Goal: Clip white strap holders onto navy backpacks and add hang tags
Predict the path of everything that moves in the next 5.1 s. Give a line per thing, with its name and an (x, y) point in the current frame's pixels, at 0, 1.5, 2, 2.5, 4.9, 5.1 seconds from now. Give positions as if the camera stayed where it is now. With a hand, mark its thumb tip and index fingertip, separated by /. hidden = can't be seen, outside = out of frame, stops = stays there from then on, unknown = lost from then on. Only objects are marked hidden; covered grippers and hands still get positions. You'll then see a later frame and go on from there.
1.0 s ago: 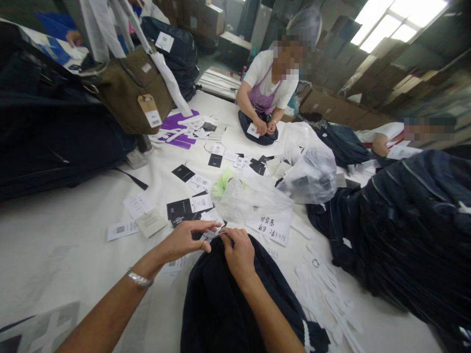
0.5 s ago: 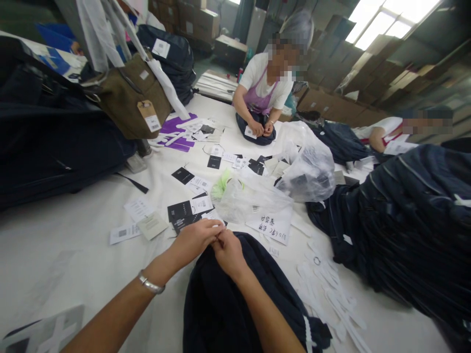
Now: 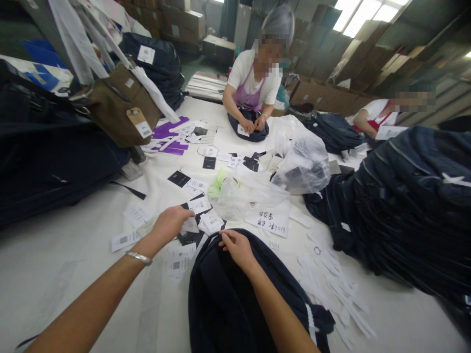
navy backpack with white strap holders: (247, 299) (233, 287) (248, 306) (250, 308) (255, 318) (255, 305)
left hand: (184, 217)/(193, 216) outside/(220, 328) outside/(226, 329) (283, 345)/(284, 314) outside outside
right hand: (222, 234)/(219, 233) (272, 349)/(267, 328) (290, 345)/(300, 295) (286, 340)/(297, 302) unknown

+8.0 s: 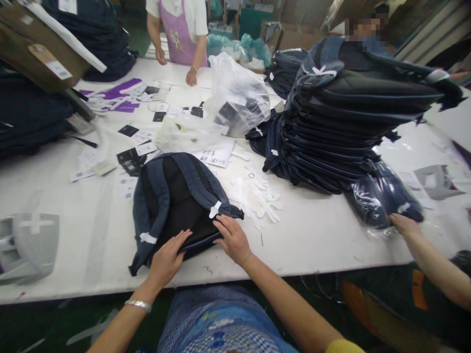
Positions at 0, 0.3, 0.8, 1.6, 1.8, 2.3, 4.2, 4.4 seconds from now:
navy backpack with white strap holders: (179, 206) (176, 209) (174, 206) (176, 207) (176, 207) (174, 209) outside outside
left hand: (184, 250)/(192, 233) (153, 261)/(153, 242) (150, 259)/(153, 240) (143, 267)/(152, 258) (144, 265)/(148, 255) (140, 276)/(145, 261) (267, 73)/(256, 74) (342, 53)/(323, 41)
right hand: (220, 236)/(216, 223) (229, 224)/(217, 220) (230, 220)/(219, 214) (231, 222)/(217, 219) (229, 222)/(219, 216) (230, 229)/(216, 227) (417, 55)/outside (419, 40)/(411, 45)

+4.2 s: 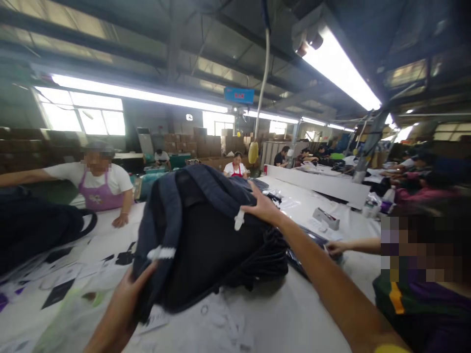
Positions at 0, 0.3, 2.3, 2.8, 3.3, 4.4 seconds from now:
navy backpack with white strap holders: (200, 235) (240, 185) hidden hidden (173, 213) (173, 213)
left hand: (171, 240)/(167, 233) (218, 200)/(208, 194) unknown
right hand: (241, 206)/(245, 182) (246, 186)/(247, 185) unknown

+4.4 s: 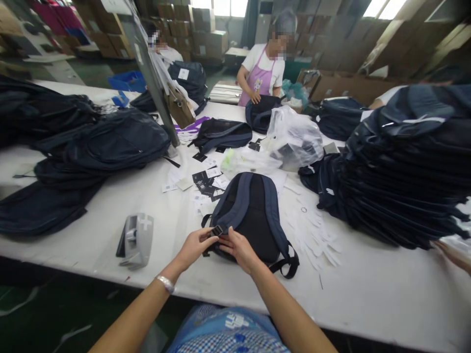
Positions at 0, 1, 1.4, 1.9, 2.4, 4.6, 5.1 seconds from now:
navy backpack with black back panel: (249, 218) (236, 219) (238, 211) (245, 214) (241, 215) (225, 237) (227, 241)
left hand: (219, 237)/(220, 231) (219, 209)/(218, 216) (217, 231)/(219, 219) (209, 240)/(211, 234) (217, 246)/(215, 225) (198, 256)/(192, 240) (204, 250)/(198, 238)
right hand: (229, 228)/(222, 232) (234, 162)/(233, 167) (235, 214)/(239, 200) (256, 256)/(246, 233) (261, 255)/(250, 235) (264, 264)/(278, 250) (253, 261)/(270, 241)

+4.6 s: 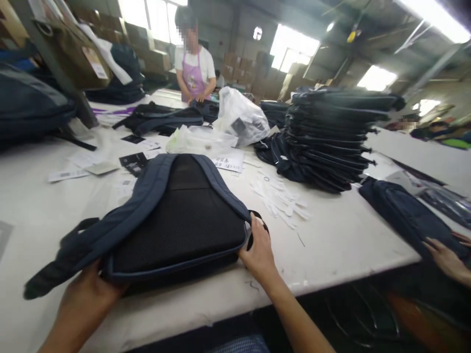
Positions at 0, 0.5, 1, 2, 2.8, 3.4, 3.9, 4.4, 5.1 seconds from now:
navy backpack with black back panel: (177, 218) (179, 219) (207, 246) (211, 238) (220, 238) (210, 235) (209, 245) (211, 242) (204, 241)
left hand: (128, 267)/(116, 245) (137, 246)/(125, 235) (194, 299)/(191, 256) (253, 254)/(253, 256) (218, 269)/(241, 236) (196, 292)/(223, 255) (201, 281)/(213, 247) (228, 265)/(240, 244) (234, 268)/(247, 245)
right hand: (238, 241)/(252, 214) (224, 241)/(240, 210) (241, 258)/(263, 229) (239, 260)/(246, 240) (261, 253)/(253, 257) (263, 253)/(267, 236) (266, 295)/(257, 282) (250, 308)/(241, 286) (246, 289)/(240, 267)

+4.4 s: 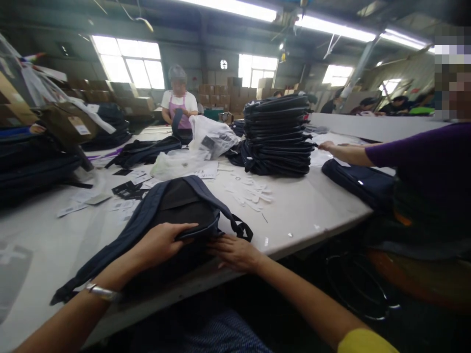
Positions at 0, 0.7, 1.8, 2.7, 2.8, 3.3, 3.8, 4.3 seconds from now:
navy backpack with black back panel: (173, 224) (173, 228) (171, 230) (172, 236) (171, 237) (174, 235) (164, 236) (156, 249)
left hand: (188, 238)/(200, 224) (201, 246)/(210, 226) (151, 285)/(158, 276) (117, 285)/(124, 279) (110, 291)/(117, 283) (150, 301)/(153, 276) (111, 296)/(111, 285) (97, 229)/(107, 220)
right hand: (215, 271)/(205, 255) (217, 263)/(208, 245) (184, 245)/(169, 235) (187, 281)/(170, 271) (187, 284)/(170, 274) (172, 291)/(156, 266) (146, 273)/(146, 275) (122, 194)/(112, 199)

